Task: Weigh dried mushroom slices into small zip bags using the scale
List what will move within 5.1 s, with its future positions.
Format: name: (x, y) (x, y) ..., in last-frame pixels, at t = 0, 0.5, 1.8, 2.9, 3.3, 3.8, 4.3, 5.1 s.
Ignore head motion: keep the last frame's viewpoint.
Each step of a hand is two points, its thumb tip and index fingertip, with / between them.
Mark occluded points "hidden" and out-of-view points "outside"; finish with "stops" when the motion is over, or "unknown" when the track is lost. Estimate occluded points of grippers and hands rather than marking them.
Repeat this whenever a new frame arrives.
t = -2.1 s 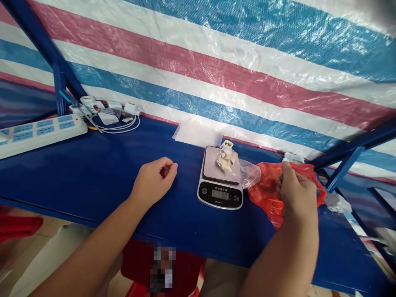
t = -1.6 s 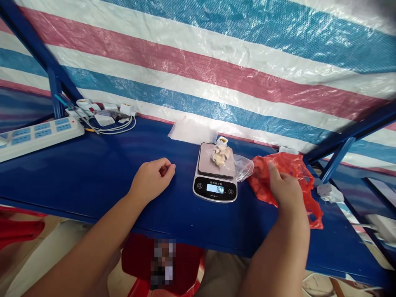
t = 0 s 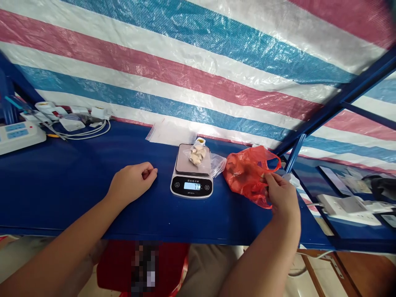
dried mushroom slice: (265, 176) hidden (203, 161) (203, 159) (203, 158) (209, 149) (228, 173) (211, 177)
left hand: (156, 170)/(147, 180) (156, 170)/(147, 180) (155, 170)/(148, 179) (141, 167)/(147, 177) (142, 178)/(139, 186) (143, 175)/(144, 184) (146, 174)/(145, 184) (156, 174)/(160, 176)
right hand: (263, 174)/(259, 174) (279, 172)/(273, 176) (229, 146)/(233, 152) (207, 156)/(210, 149) (203, 162)/(205, 152) (209, 153)/(212, 150) (226, 176)/(232, 179) (212, 177)/(216, 179)

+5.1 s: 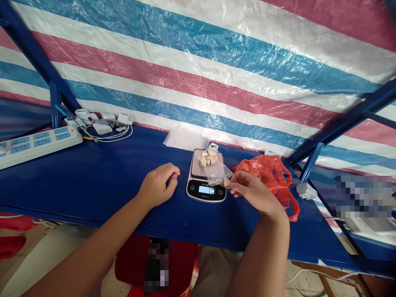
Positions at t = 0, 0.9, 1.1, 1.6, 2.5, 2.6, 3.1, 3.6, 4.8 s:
clear zip bag of mushroom slices: (213, 165) (212, 160) (211, 160) (213, 162) (212, 180) (208, 186) (215, 173) (214, 166) (216, 164)
left hand: (175, 176)/(179, 179) (211, 173)/(211, 178) (212, 173)/(212, 178) (213, 173)/(213, 178) (208, 147)/(206, 155) (212, 143)/(207, 154) (216, 170)/(212, 163) (177, 142)/(177, 143) (184, 150)/(180, 151)
right hand: (228, 182)/(231, 184) (220, 166)/(222, 166) (221, 167)/(219, 167) (222, 164)/(222, 166) (230, 168)/(228, 169) (230, 169)/(229, 174) (229, 160)/(230, 159) (237, 163)/(236, 166) (230, 157)/(237, 155)

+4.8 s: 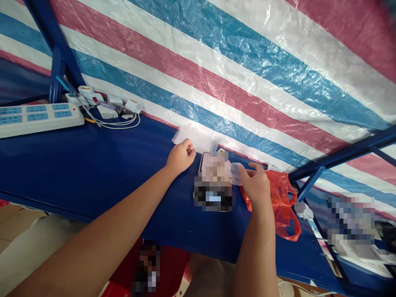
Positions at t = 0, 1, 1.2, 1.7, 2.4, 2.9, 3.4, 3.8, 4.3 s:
clear zip bag of mushroom slices: (222, 170) (122, 116) stops
small clear zip bag: hidden hidden hidden hidden hidden (197, 121) (155, 180) stops
left hand: (193, 152)/(191, 152) (196, 155)/(194, 151) (190, 153)/(193, 154) (188, 144)/(187, 138) (198, 142)/(197, 137) (197, 130)/(198, 130) (135, 188)/(134, 183) stops
right hand: (241, 167)/(246, 165) (128, 66)/(120, 57) (227, 124)/(224, 125) (249, 154)/(247, 156) (238, 158)/(237, 156) (242, 158)/(239, 156) stops

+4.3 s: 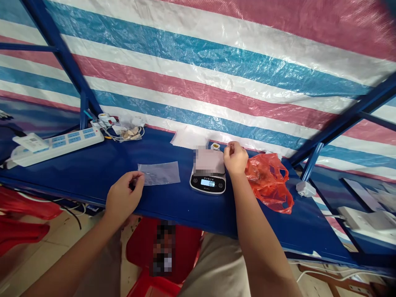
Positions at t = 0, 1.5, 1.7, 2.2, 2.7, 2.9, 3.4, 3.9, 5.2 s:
small clear zip bag: (159, 173) (161, 177) (160, 185) (148, 188) (154, 187) (157, 189) (159, 193) (157, 192) (163, 190)
red plastic bag: (269, 180) (269, 180) (269, 180) (269, 180) (269, 180) (269, 180) (269, 180) (269, 180) (256, 175)
left hand: (143, 177)/(143, 177) (173, 165)/(207, 167) (178, 169)/(204, 172) (176, 179)/(194, 174) (179, 181)/(196, 175) (183, 187)/(198, 177) (186, 188)/(206, 177) (184, 189)/(198, 180) (172, 185)/(196, 173)
right hand: (230, 147)/(227, 146) (182, 175)/(165, 173) (182, 181)/(168, 181) (177, 176)/(162, 177) (180, 183)/(168, 184) (171, 186)/(172, 186) (159, 184)/(168, 177) (156, 182)/(166, 179) (255, 167)/(257, 167)

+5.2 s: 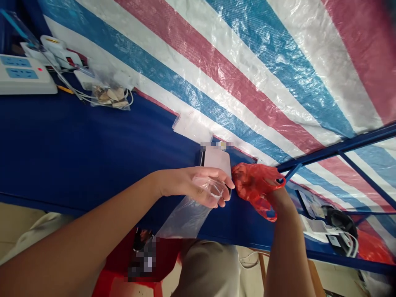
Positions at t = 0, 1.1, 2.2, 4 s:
small clear zip bag: (191, 211) (187, 212) (195, 217) (198, 209)
red plastic bag: (257, 185) (254, 185) (263, 175) (251, 184)
handful of dried mushroom slices: hidden (263, 197) (228, 180) (193, 219)
left hand: (214, 212)/(233, 191) (224, 200)/(229, 189) (228, 220)/(236, 198) (224, 199)/(233, 182)
right hand: (259, 178)/(260, 177) (260, 187)/(263, 186) (219, 183)/(216, 165) (265, 178)/(276, 187)

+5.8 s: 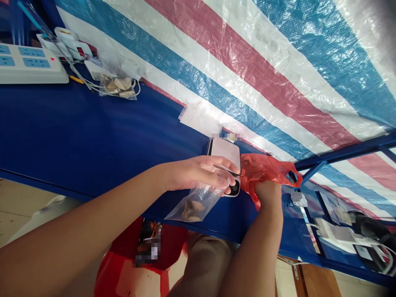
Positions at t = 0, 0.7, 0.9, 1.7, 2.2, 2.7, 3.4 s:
small clear zip bag: (198, 201) (197, 201) (197, 201) (199, 203) (226, 219) (226, 219) (210, 223)
handful of dried mushroom slices: (192, 211) (193, 211) (192, 211) (194, 212) hidden hidden (201, 228)
handful of dried mushroom slices: hidden hidden hidden (276, 198) (276, 209) (301, 201) (262, 198)
left hand: (230, 187)/(239, 175) (231, 186)/(239, 175) (232, 185)/(238, 175) (233, 186)/(237, 176) (265, 250)/(266, 208) (271, 257)/(268, 220) (252, 240)/(251, 222)
right hand: (253, 169)/(255, 161) (258, 170)/(257, 167) (269, 175)/(267, 172) (270, 185)/(274, 191) (313, 180)/(306, 196) (273, 186)/(268, 193) (241, 194)/(230, 183)

